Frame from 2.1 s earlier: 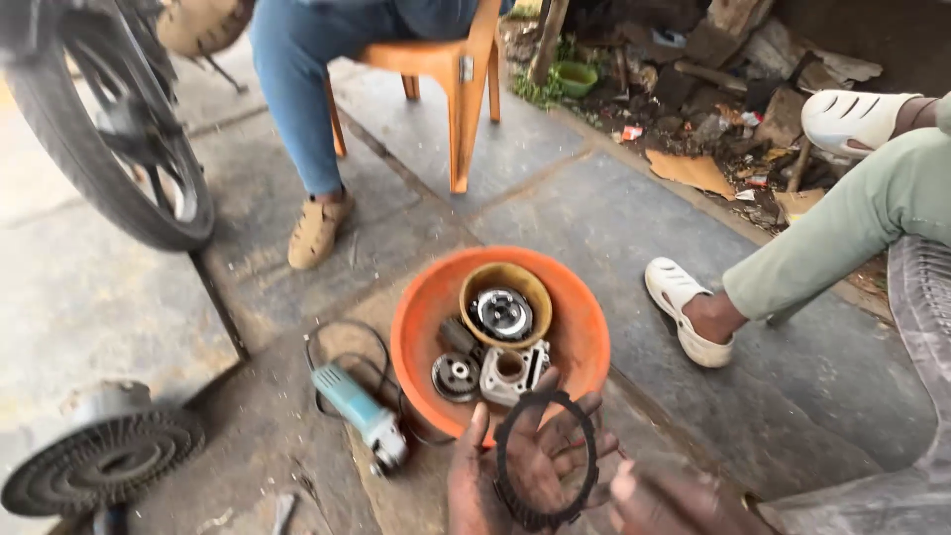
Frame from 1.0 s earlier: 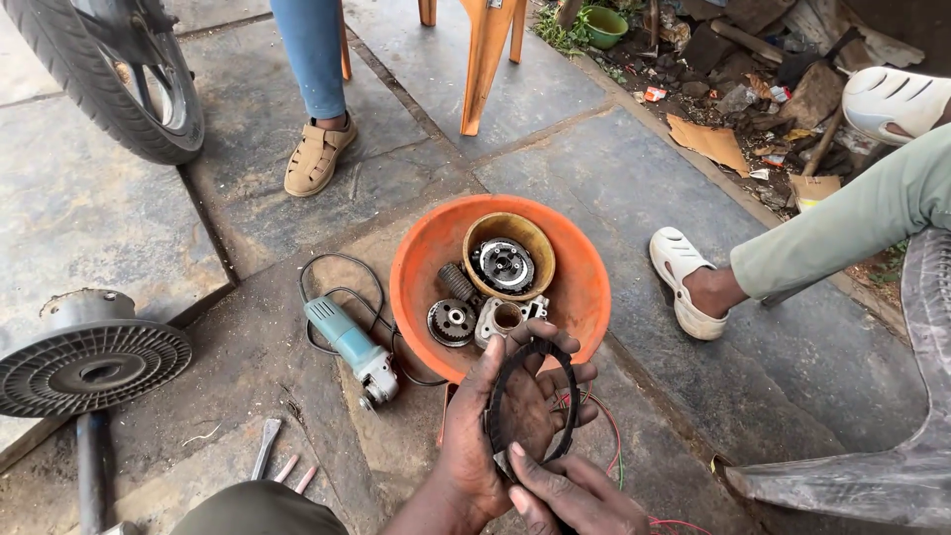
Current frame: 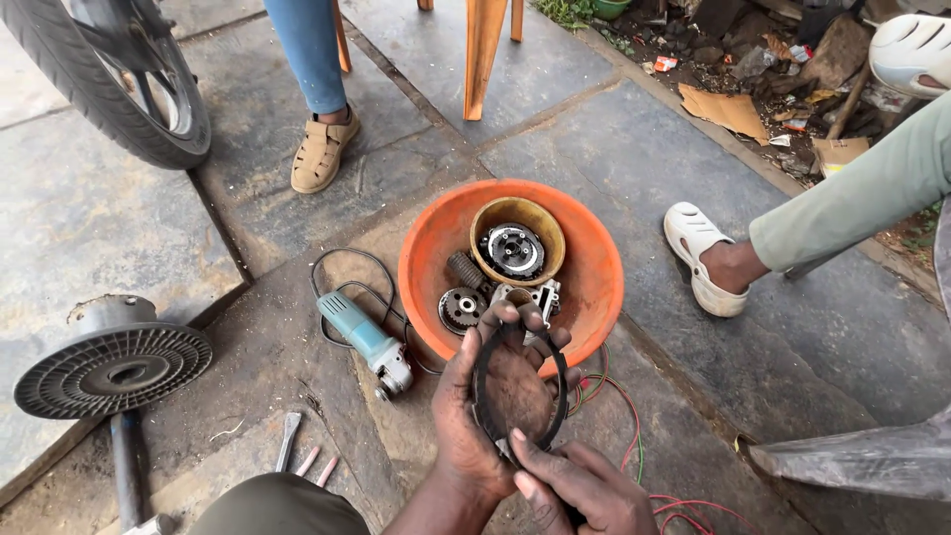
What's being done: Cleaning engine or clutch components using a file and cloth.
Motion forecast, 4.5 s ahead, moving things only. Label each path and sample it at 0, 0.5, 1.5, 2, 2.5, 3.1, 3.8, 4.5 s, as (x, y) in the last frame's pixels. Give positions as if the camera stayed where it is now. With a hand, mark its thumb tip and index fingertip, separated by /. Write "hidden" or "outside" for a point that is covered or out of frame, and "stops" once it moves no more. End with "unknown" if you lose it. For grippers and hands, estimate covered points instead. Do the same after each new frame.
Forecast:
black clutch friction plate ring: (520, 389) (521, 394) (532, 401) (537, 406) (544, 411) (527, 395) (521, 397) (527, 404)
flat metal file blade with orange end: (542, 484) (540, 486) (547, 477) (548, 482) (552, 476) (600, 478) (538, 478) (551, 490)
left hand: (465, 328)/(511, 315) (471, 334)/(517, 324) (493, 330)/(543, 333) (503, 335)/(549, 339) (505, 343)/(552, 348) (491, 320)/(552, 309) (483, 324)/(534, 309) (496, 333)/(548, 327)
right hand: (519, 472)/(516, 430) (526, 481)/(522, 438) (525, 472)/(519, 426) (527, 474)/(519, 427) (527, 470)/(521, 428) (572, 459)/(574, 432) (530, 494)/(522, 439) (531, 487)/(528, 439)

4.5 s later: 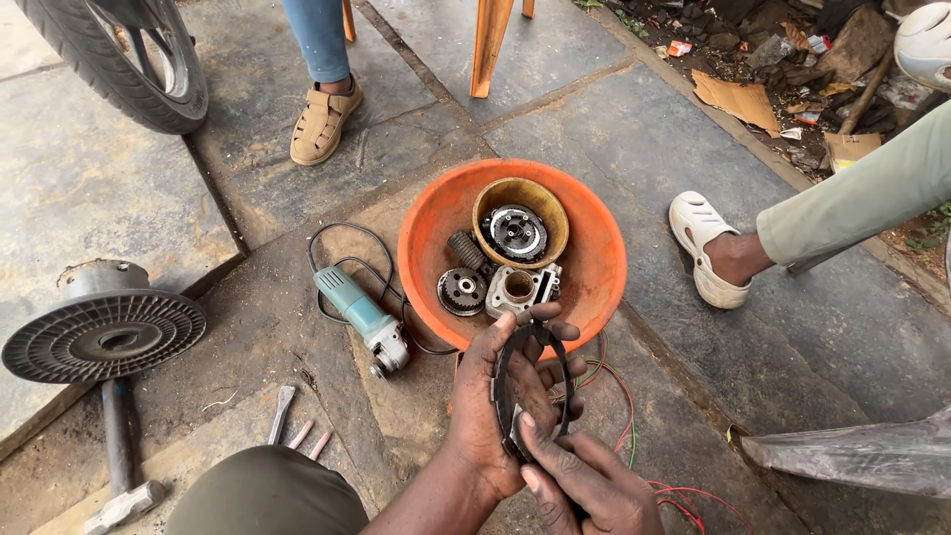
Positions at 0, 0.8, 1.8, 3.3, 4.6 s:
black clutch friction plate ring: (530, 391) (511, 383) (516, 378) (525, 393) (532, 397)
flat metal file blade with orange end: (550, 479) (546, 486) (554, 491) (556, 499) (556, 499)
left hand: (502, 317)/(555, 312) (492, 328)/(525, 304) (468, 316)/(519, 293) (483, 321)/(523, 314) (519, 359)/(548, 323)
right hand: (529, 474)/(528, 426) (521, 489)/(523, 438) (532, 490)/(533, 436) (527, 495)/(528, 441) (533, 504)/(534, 444)

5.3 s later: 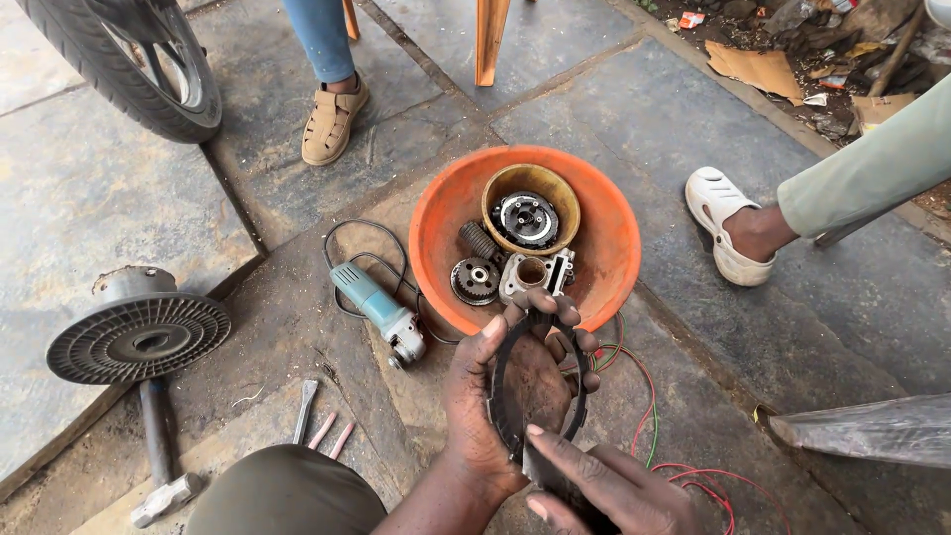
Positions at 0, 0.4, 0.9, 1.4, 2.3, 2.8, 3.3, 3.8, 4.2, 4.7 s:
left hand: (490, 321)/(547, 307) (505, 322)/(553, 310) (515, 324)/(559, 315) (515, 340)/(550, 318) (494, 341)/(529, 316) (501, 353)/(533, 319) (497, 349)/(526, 319) (481, 347)/(516, 318) (489, 340)/(524, 319) (500, 355)/(526, 320)
right hand: (547, 504)/(550, 430) (548, 496)/(552, 425) (541, 482)/(546, 430) (548, 483)/(538, 445) (543, 490)/(531, 446) (545, 488)/(532, 446) (541, 481)/(530, 441) (534, 494)/(527, 449) stops

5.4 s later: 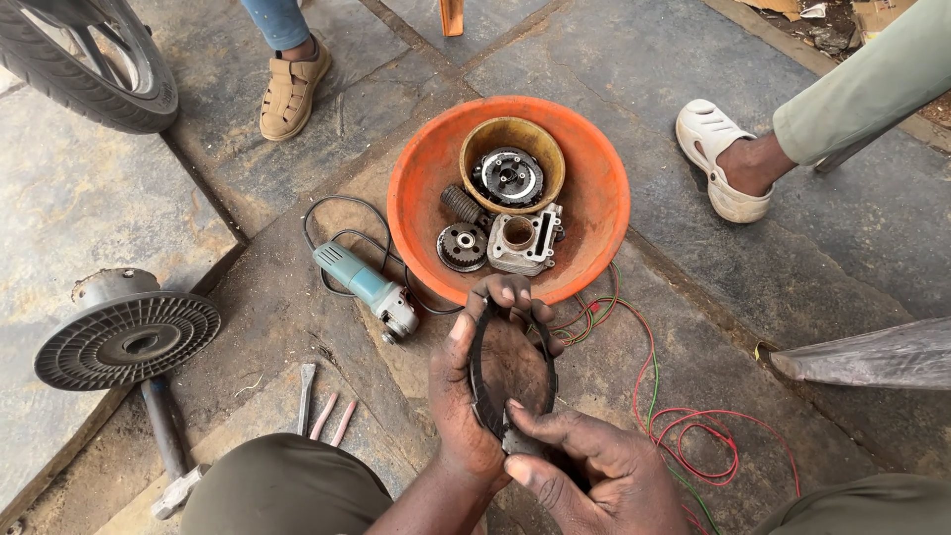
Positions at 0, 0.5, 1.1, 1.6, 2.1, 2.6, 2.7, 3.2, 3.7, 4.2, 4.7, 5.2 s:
black clutch friction plate ring: (513, 369) (504, 370) (506, 369) (519, 371) (505, 369) (512, 367) (500, 373) (478, 369) (507, 345) (523, 294) (512, 324) (516, 330)
flat metal file blade with orange end: (551, 453) (547, 449) (554, 455) (557, 448) (555, 448) (555, 444) (551, 446) (550, 449) (559, 434) (729, 448) (594, 423) (583, 430)
left hand: (463, 317)/(509, 301) (459, 339)/(495, 300) (457, 332)/(497, 297) (467, 329)/(513, 299) (465, 348)/(498, 299) (453, 334)/(495, 298) (450, 339)/(488, 296) (422, 333)/(462, 291) (429, 286)/(508, 253) (527, 322)/(507, 232) (442, 285)/(528, 225) (461, 313)/(528, 236)
right hand: (521, 469)/(513, 426) (525, 464)/(512, 423) (529, 467)/(516, 423) (528, 464)/(520, 416) (529, 460)/(520, 417) (525, 464)/(518, 414) (525, 463)/(517, 414) (522, 462)/(514, 415) (533, 454)/(524, 403) (589, 392)/(593, 348) (551, 423)/(548, 359) (540, 427)/(538, 378)

